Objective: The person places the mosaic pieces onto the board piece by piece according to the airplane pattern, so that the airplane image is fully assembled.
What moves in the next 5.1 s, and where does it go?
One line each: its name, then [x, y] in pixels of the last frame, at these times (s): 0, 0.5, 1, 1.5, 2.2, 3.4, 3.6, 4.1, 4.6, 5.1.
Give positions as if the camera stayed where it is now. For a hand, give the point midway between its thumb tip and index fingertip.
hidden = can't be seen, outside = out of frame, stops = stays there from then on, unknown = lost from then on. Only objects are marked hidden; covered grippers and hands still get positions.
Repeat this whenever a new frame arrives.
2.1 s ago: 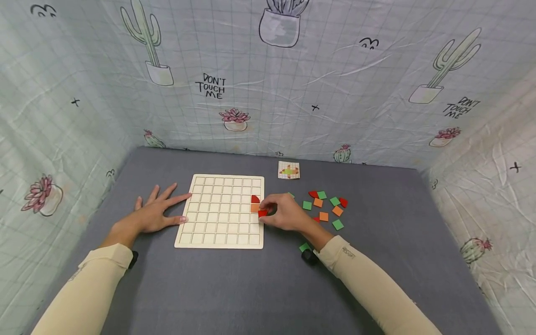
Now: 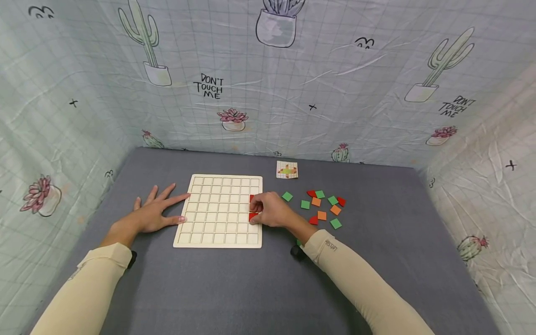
orange square tile: [316, 201] [316, 201] [316, 201] [316, 201] [316, 201] [316, 200] [315, 200] [307, 199] [296, 200] [286, 202]
right hand: [249, 218] [250, 215] [263, 207] [285, 198] [315, 199] [317, 204] [316, 204] [309, 203] [297, 204] [287, 206]

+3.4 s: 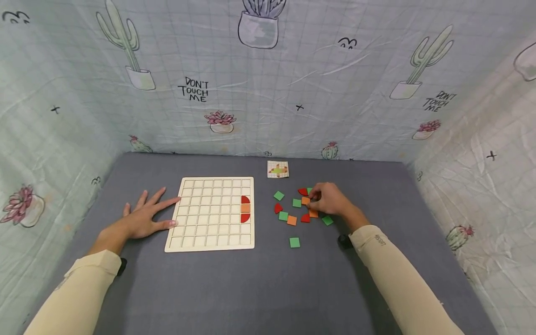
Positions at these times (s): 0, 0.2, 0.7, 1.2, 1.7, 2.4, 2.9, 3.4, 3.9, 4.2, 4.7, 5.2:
orange square tile: [306, 200] [305, 199] [297, 199] [286, 200] [275, 203] [264, 203] [258, 204] [253, 206] [248, 208] [245, 208] [239, 208] [236, 209]
right hand: [307, 204] [307, 203] [299, 203] [287, 205] [277, 207] [265, 206] [259, 207] [254, 209] [249, 211] [245, 210] [240, 211] [236, 212]

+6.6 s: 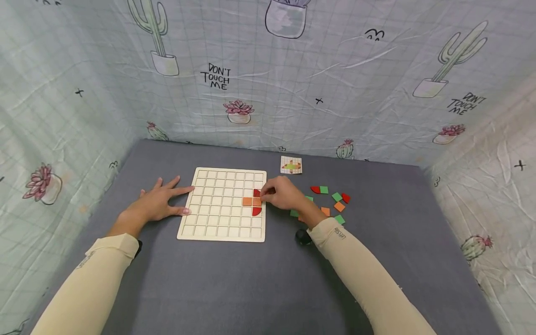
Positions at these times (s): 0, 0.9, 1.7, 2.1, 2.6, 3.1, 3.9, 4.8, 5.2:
orange square tile: hidden [302, 217] [302, 216] [302, 214] [297, 211] [289, 211] [277, 210] [265, 210] [259, 210]
right hand: [259, 200] [303, 216] [304, 220] [304, 218] [299, 215] [291, 215] [278, 214] [266, 213] [261, 214]

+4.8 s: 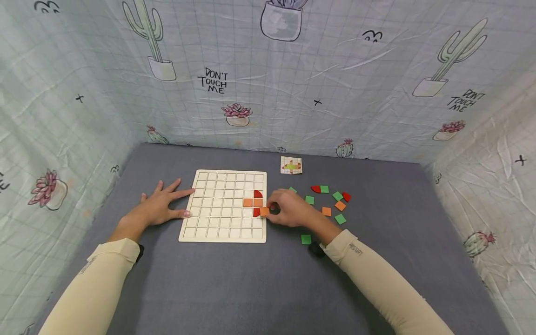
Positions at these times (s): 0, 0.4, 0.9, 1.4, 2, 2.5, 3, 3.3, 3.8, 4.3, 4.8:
orange square tile: [265, 211] [260, 212] [255, 212] [253, 212] [250, 211] stops
right hand: [266, 215] [262, 215] [258, 215] [255, 215] [252, 215] [251, 216] [250, 215] [250, 215] [249, 214] [249, 211] [270, 189]

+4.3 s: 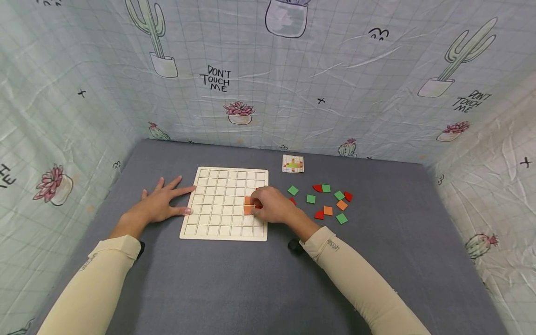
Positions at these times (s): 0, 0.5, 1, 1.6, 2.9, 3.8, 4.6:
green square tile: [293, 190] [292, 190] [292, 191] [291, 191] [290, 192] [277, 195] [266, 198]
right hand: [250, 209] [272, 188] [291, 184] [290, 190] [290, 195] [277, 198] [265, 202]

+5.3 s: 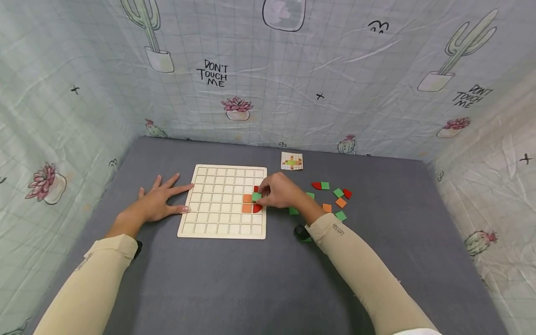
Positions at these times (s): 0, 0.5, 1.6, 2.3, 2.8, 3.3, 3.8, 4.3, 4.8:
green square tile: [256, 196] [251, 197] [241, 196] stops
right hand: [256, 200] [251, 200] [243, 200] [238, 198] [236, 199] [236, 199] [235, 200] [237, 200] [246, 189]

